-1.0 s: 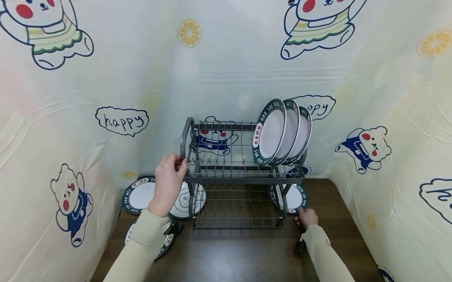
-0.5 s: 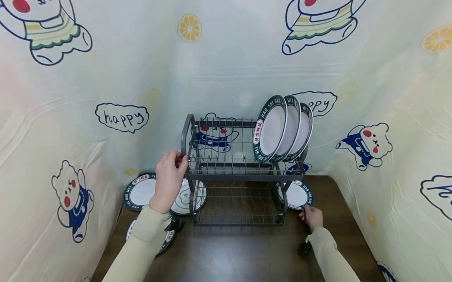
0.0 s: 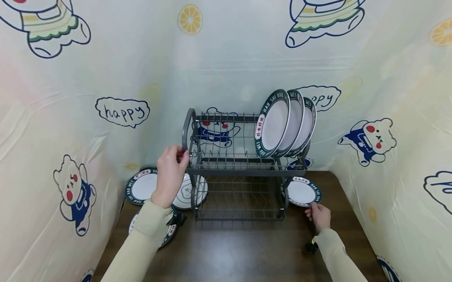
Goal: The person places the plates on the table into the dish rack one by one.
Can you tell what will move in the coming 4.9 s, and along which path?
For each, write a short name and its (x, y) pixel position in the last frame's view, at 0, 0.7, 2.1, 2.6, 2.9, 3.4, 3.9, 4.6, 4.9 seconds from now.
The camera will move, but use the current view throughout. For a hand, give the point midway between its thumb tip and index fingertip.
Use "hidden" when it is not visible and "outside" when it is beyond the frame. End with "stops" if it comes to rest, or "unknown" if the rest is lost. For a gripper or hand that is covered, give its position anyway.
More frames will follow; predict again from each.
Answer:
small white plate with green lettered rim: (302, 192) (313, 192) (341, 184) (349, 181) (353, 180) (358, 177) (361, 175) (353, 167) (342, 163)
right hand: (304, 207) (320, 209) (355, 206) (367, 205) (372, 203) (381, 201) (389, 198) (386, 189) (379, 181)

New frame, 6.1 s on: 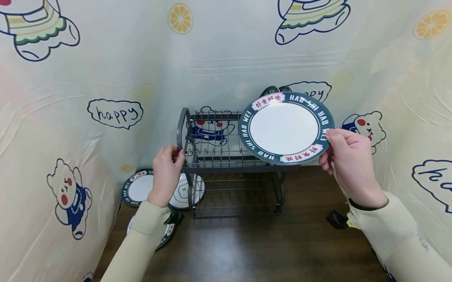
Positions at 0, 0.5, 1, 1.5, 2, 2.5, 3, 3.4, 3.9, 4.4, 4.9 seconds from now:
small white plate with green lettered rim: (285, 128) (268, 118) (264, 109) (263, 106) (257, 113) (253, 120) (250, 123) (250, 123) stops
right hand: (316, 136) (295, 121) (285, 113) (277, 109) (266, 116) (259, 120) (255, 122) (253, 122) (251, 123) (257, 125) (259, 126)

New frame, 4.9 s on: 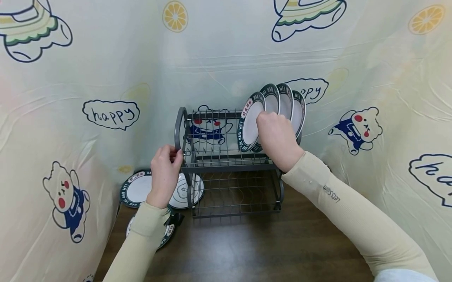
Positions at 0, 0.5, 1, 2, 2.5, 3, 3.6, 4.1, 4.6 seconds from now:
left hand: (173, 152) (172, 153) (173, 153) (173, 153) (173, 153) (172, 152) (156, 173) (143, 198) (133, 218)
right hand: (257, 124) (256, 123) (275, 130) (297, 153) (295, 154) stops

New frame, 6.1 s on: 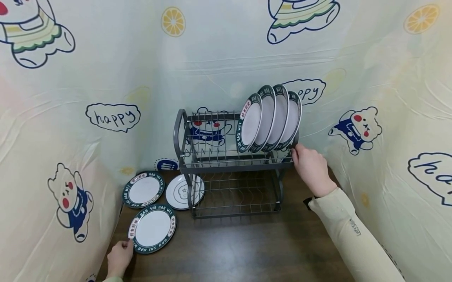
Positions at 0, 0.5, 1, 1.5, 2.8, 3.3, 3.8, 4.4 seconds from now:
white plate with green lettered rim: (153, 230) (151, 229) (151, 229) (151, 232) (156, 221) (150, 215) (141, 208) (141, 204)
left hand: (121, 245) (122, 246) (121, 243) (120, 244) (122, 229) (114, 225) (102, 219) (100, 213)

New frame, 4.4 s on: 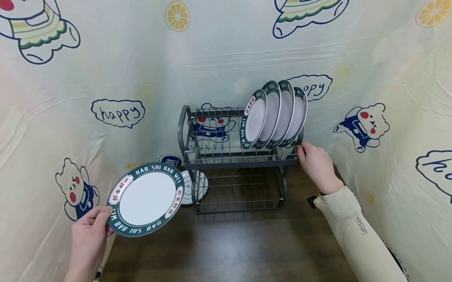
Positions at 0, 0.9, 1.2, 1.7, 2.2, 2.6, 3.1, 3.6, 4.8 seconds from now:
white plate with green lettered rim: (146, 199) (151, 193) (157, 193) (171, 188) (184, 187) (198, 187) (214, 189) (225, 190) (233, 188)
left hand: (106, 207) (108, 199) (114, 196) (129, 190) (141, 186) (155, 184) (172, 184) (183, 185) (180, 172)
right hand: (294, 151) (294, 151) (294, 151) (302, 146) (283, 163) (265, 175) (255, 185) (253, 190) (262, 187)

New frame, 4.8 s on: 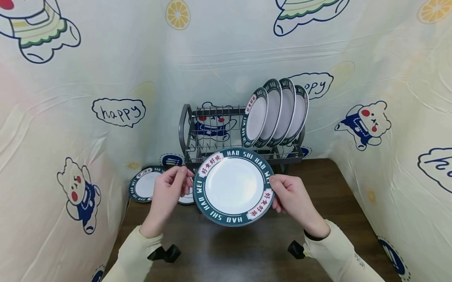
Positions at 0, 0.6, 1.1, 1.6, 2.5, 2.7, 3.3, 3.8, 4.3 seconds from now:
white plate with green lettered rim: (234, 186) (242, 168) (248, 140) (245, 120) (244, 113) (244, 114) (240, 117) stops
left hand: (182, 171) (174, 151) (176, 149) stops
right hand: (263, 186) (273, 168) (276, 141) (268, 120) (256, 105) (252, 107) (241, 111) stops

